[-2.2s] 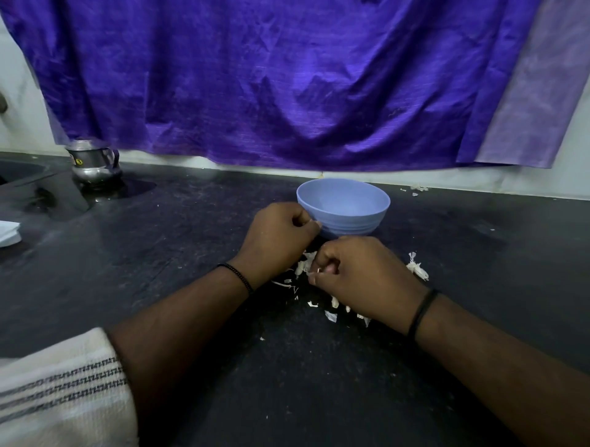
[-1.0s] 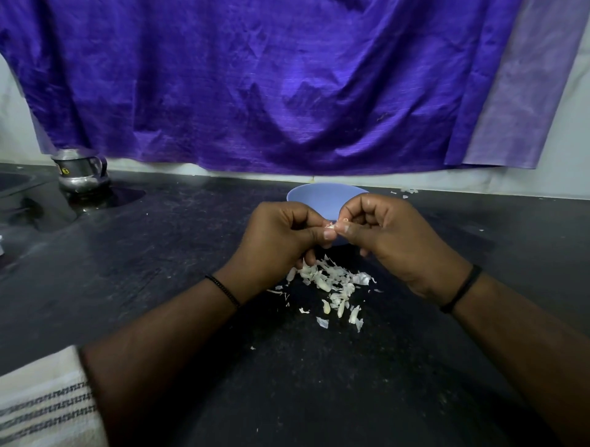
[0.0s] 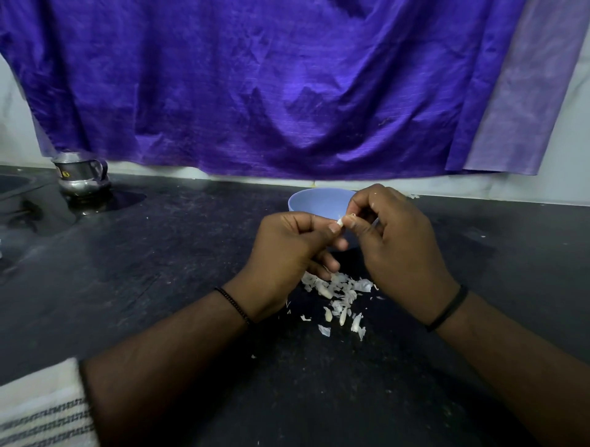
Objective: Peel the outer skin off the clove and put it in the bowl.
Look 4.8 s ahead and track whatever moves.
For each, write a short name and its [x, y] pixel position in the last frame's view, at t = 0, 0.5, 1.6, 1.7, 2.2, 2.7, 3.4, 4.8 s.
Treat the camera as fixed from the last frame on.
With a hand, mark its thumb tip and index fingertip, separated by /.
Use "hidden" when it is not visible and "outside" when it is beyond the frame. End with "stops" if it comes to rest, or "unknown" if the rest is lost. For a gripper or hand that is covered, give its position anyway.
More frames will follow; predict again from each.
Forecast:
small garlic clove: [339, 222] [319, 204] [336, 219] [335, 221] [334, 221] [330, 223] [337, 216] [332, 222]
left hand: [333, 226]/[339, 235] [313, 210]/[322, 216] [330, 227]/[336, 232] [331, 228]/[337, 234] [328, 227]/[336, 238] [326, 227]/[333, 240] [334, 222]/[337, 222] [325, 223]/[332, 234]
right hand: [349, 219]/[351, 217] [320, 238]/[324, 242] [342, 220]/[340, 220] [341, 222]/[337, 223] [339, 222]/[337, 226] [335, 227]/[335, 231] [342, 221]/[345, 225] [337, 223]/[335, 229]

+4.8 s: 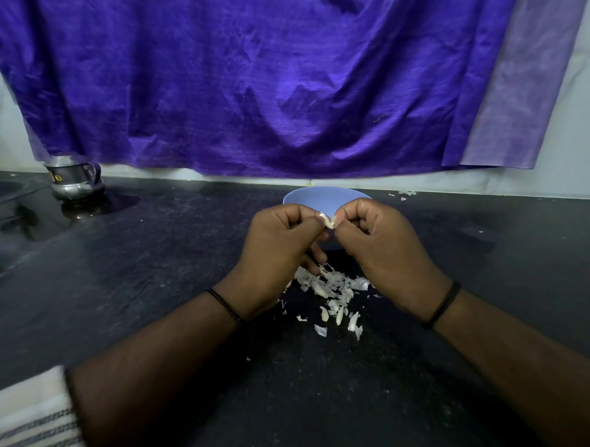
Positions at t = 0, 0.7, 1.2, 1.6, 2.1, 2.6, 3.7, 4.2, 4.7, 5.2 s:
small garlic clove: [326, 220] [327, 216] [332, 220] [333, 225] [328, 220] [325, 220] [326, 226] [323, 228] [326, 238] [326, 236]
left hand: [319, 221]/[326, 232] [319, 216]/[325, 224] [329, 220]/[328, 228] [326, 223]/[331, 230] [322, 222]/[332, 221] [317, 220]/[326, 217] [324, 228]/[329, 227] [320, 229]/[324, 233] [323, 239]/[326, 240] [323, 238]/[327, 237]
right hand: [332, 221]/[329, 228] [333, 221]/[330, 227] [336, 229]/[341, 238] [331, 228]/[339, 240] [338, 225]/[336, 231] [346, 220]/[343, 234] [330, 226]/[333, 235] [319, 228]/[324, 236] [327, 234]/[330, 242] [327, 233]/[328, 240]

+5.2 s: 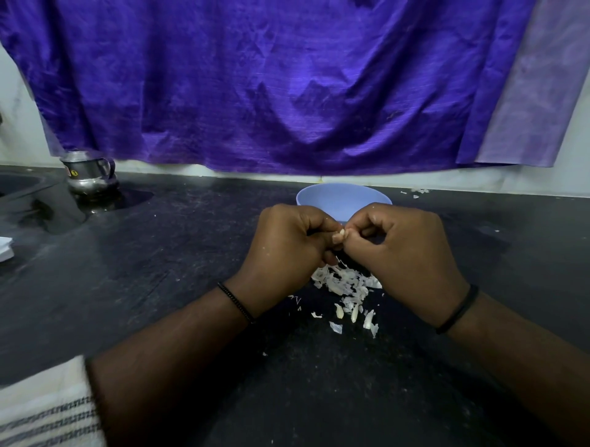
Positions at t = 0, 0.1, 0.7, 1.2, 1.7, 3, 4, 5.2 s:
small garlic clove: [342, 233] [342, 232] [348, 221] [329, 212] [339, 220] [342, 213] [348, 219] [345, 213]
left hand: [339, 235]/[342, 234] [337, 233]/[342, 234] [344, 226]/[348, 224] [326, 209]/[331, 213] [330, 217]/[333, 226] [330, 217]/[332, 221] [331, 216]/[336, 217] [318, 215]/[322, 217]
right hand: [343, 231]/[344, 237] [343, 231]/[346, 237] [352, 218]/[353, 225] [341, 230]/[344, 220] [343, 225]/[338, 198] [351, 211]/[349, 212] [356, 220]/[348, 214] [346, 219]/[341, 204]

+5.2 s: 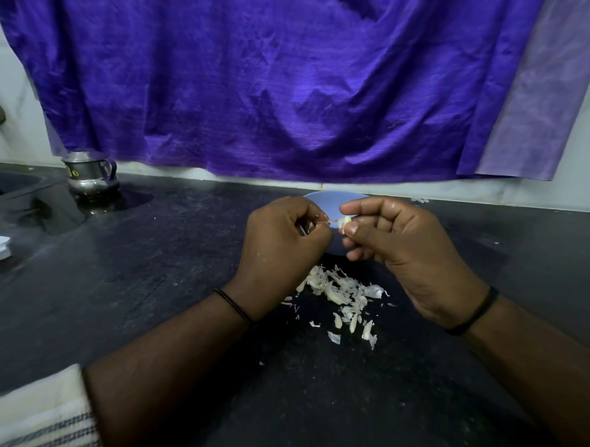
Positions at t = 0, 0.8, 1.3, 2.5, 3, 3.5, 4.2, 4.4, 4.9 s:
small garlic clove: [334, 297] [334, 297] [334, 297] [334, 297] [334, 297] [311, 297] [343, 238] [338, 235] [336, 233]
left hand: [319, 222]/[323, 225] [307, 229]/[286, 247] [308, 240]/[306, 250] [309, 243]/[301, 250] [315, 244]/[292, 259] [309, 238]/[306, 241] [326, 227]/[320, 237] [334, 243]/[330, 231] [339, 244]/[329, 233]
right hand: [347, 228]/[342, 212] [360, 219]/[363, 221] [360, 186]/[350, 183] [328, 272]/[328, 263] [334, 268]/[341, 272] [313, 295]/[309, 292] [341, 239]/[343, 235] [340, 239]/[342, 235] [339, 241]/[337, 240]

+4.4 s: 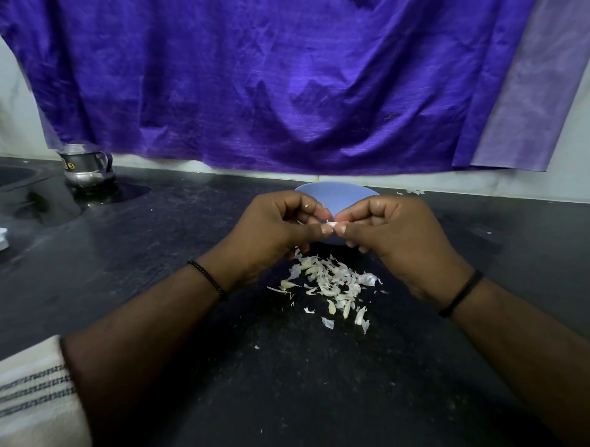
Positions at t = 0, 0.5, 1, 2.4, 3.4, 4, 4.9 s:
small garlic clove: [332, 224] [330, 222] [327, 219] [335, 199] [335, 205] [329, 216] [334, 209]
left hand: [328, 232]/[325, 221] [332, 232]/[323, 222] [327, 222]/[322, 220] [328, 207]/[328, 204] [336, 209]/[331, 202] [325, 213]/[326, 212] [330, 210]/[327, 212]
right hand: [334, 227]/[336, 224] [333, 229]/[331, 229] [331, 222]/[327, 226] [338, 209]/[338, 197] [340, 209]/[339, 203] [334, 220]/[326, 225] [335, 203]/[339, 207]

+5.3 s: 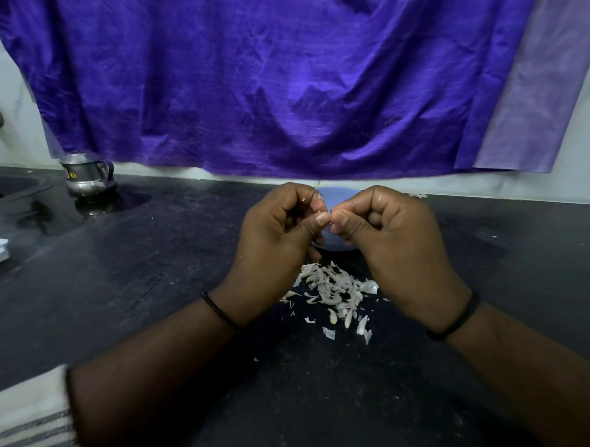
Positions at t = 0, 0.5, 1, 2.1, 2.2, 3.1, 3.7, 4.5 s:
small garlic clove: [330, 214] [330, 211] [330, 205] [328, 210] [331, 209] [347, 201] [340, 204] [332, 222]
left hand: [324, 214]/[322, 212] [326, 212]/[325, 215] [322, 207]/[321, 203] [324, 206]/[326, 212] [325, 208]/[328, 213] [323, 206]/[324, 211] [325, 206]/[331, 200] [321, 218]/[325, 225]
right hand: [331, 212]/[332, 215] [333, 205]/[337, 207] [332, 210]/[335, 201] [335, 213]/[329, 217] [337, 213]/[330, 217] [352, 204]/[343, 188] [344, 211]/[342, 198] [337, 222]/[332, 212]

